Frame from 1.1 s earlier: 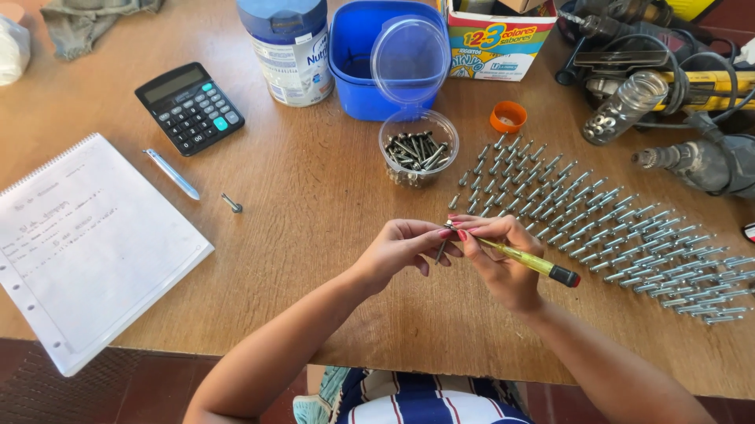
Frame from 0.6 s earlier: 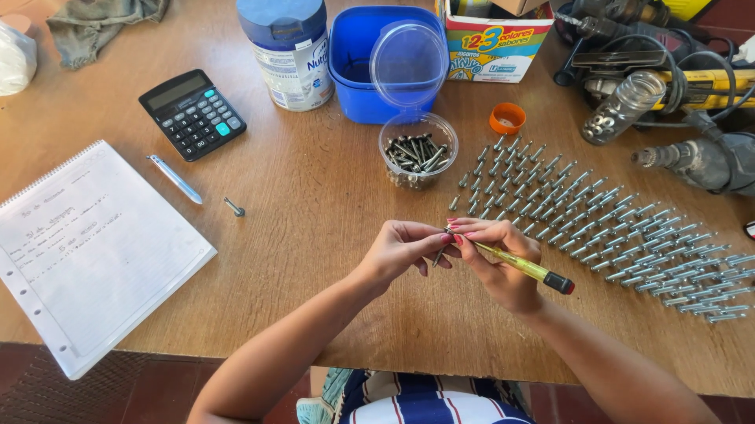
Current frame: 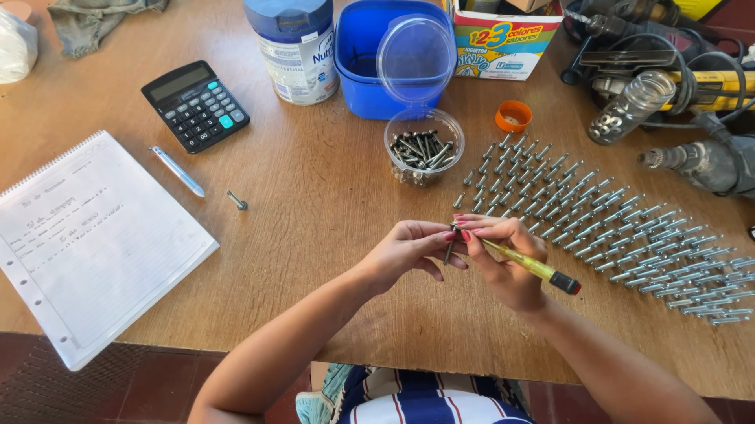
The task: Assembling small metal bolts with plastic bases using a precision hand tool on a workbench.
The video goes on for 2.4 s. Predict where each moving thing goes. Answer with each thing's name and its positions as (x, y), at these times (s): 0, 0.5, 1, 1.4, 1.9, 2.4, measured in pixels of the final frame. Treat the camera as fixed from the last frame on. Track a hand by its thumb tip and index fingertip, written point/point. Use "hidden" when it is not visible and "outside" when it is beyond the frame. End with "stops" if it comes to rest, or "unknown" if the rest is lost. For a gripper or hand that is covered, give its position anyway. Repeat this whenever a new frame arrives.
yellow precision screwdriver with black and red cap: (530, 264) (529, 262) (531, 261) (528, 266) (526, 261) (537, 233)
left hand: (455, 236)/(468, 236) (456, 241)/(460, 235) (450, 235)/(457, 231) (453, 244)/(449, 235) (455, 244)/(458, 231) (450, 231)/(452, 226)
right hand: (459, 233)/(472, 236) (458, 235)/(471, 237) (461, 234)/(474, 236) (456, 237)/(470, 240) (456, 232)/(469, 234) (493, 210)/(485, 200)

